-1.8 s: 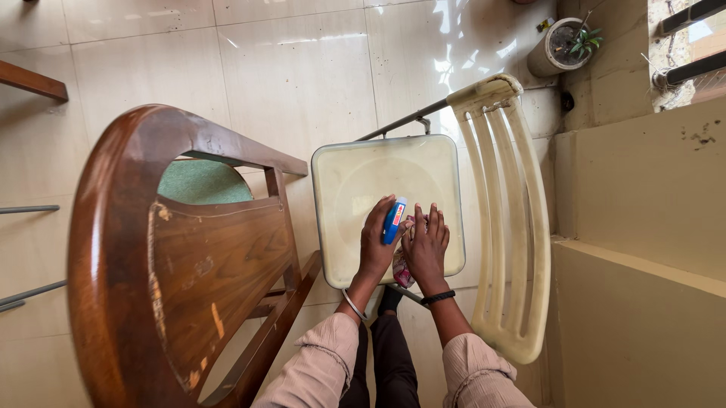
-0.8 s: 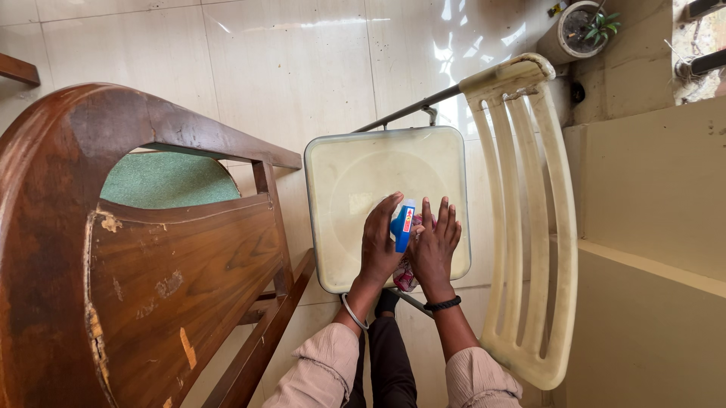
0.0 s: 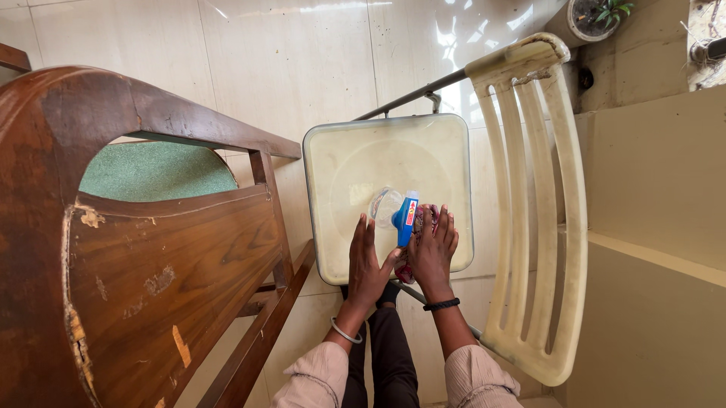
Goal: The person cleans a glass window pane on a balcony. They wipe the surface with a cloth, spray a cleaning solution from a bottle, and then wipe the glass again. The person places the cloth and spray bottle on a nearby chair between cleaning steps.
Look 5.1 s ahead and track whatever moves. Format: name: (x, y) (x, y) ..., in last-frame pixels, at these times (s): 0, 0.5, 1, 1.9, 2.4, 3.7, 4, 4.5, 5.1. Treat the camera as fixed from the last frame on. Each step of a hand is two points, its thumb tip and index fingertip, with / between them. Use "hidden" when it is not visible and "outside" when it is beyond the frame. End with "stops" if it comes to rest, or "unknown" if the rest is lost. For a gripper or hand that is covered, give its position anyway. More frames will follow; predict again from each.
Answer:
pink patterned cloth: (419, 235) (425, 224) (426, 220) (453, 247) (496, 274) outside outside outside hidden
left hand: (398, 250)/(368, 218) (398, 266)/(394, 236) (396, 264)/(397, 236) (399, 281)/(389, 247) (415, 327)/(397, 284) outside outside unknown
right hand: (412, 237)/(428, 207) (407, 243)/(425, 214) (407, 245)/(411, 221) (437, 284)/(448, 241) (477, 327)/(488, 276) outside outside outside unknown

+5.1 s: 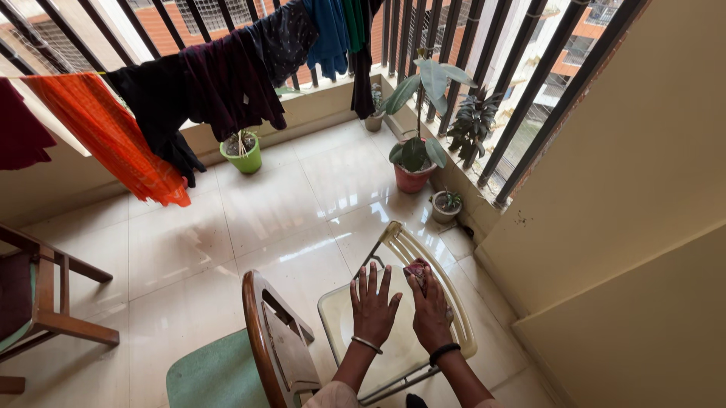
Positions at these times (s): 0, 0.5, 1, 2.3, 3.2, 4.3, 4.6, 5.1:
pink patterned cloth: (419, 274) (424, 272) (464, 277) (604, 330) outside outside outside outside
left hand: (400, 294)/(387, 266) (410, 292)/(400, 263) (440, 297)/(432, 265) (554, 333)/(557, 298) outside/(716, 386) outside outside outside
right hand: (423, 305)/(411, 276) (427, 302)/(418, 274) (461, 308)/(458, 279) (587, 357)/(602, 327) outside outside outside outside

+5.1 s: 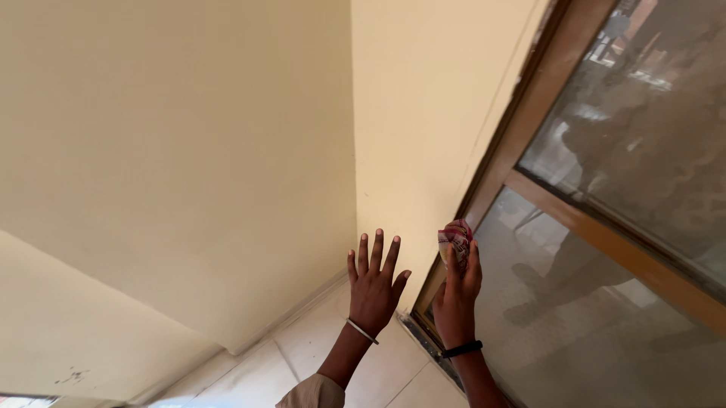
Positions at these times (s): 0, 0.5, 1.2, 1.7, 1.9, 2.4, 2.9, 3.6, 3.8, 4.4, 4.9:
pink patterned cloth: (455, 244) (504, 239) (578, 234) (659, 195) (704, 182) outside outside outside outside outside outside
left hand: (408, 271)/(396, 237) (455, 269)/(445, 232) (525, 268)/(522, 229) (597, 233)/(612, 190) (621, 221)/(643, 181) (637, 189)/(691, 152) (721, 181)/outside outside outside outside outside
right hand: (451, 280)/(451, 243) (497, 282)/(502, 241) (557, 278)/(577, 237) (616, 237)/(655, 197) (645, 221)/(695, 186) (681, 164)/outside (691, 173)/outside outside outside outside outside

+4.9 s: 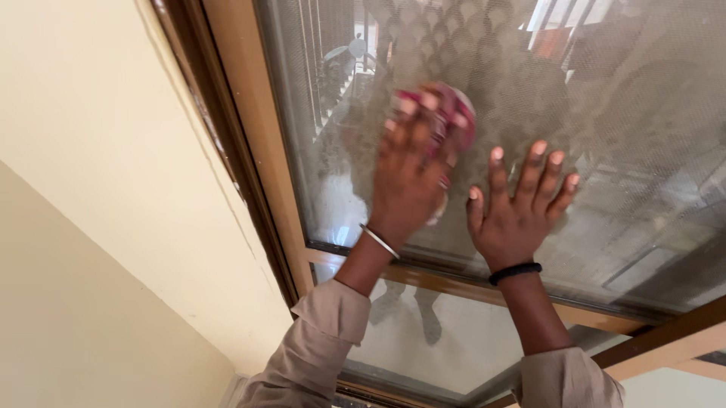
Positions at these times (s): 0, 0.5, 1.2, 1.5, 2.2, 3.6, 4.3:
pink patterned cloth: (437, 127) (419, 143) (320, 122) (377, 180) (424, 187) (345, 141) (357, 151)
left hand: (445, 166)/(455, 127) (426, 176)/(435, 143) (335, 149)/(333, 116) (390, 202)/(396, 177) (425, 217)/(432, 197) (362, 165)/(356, 132) (375, 169)/(363, 135)

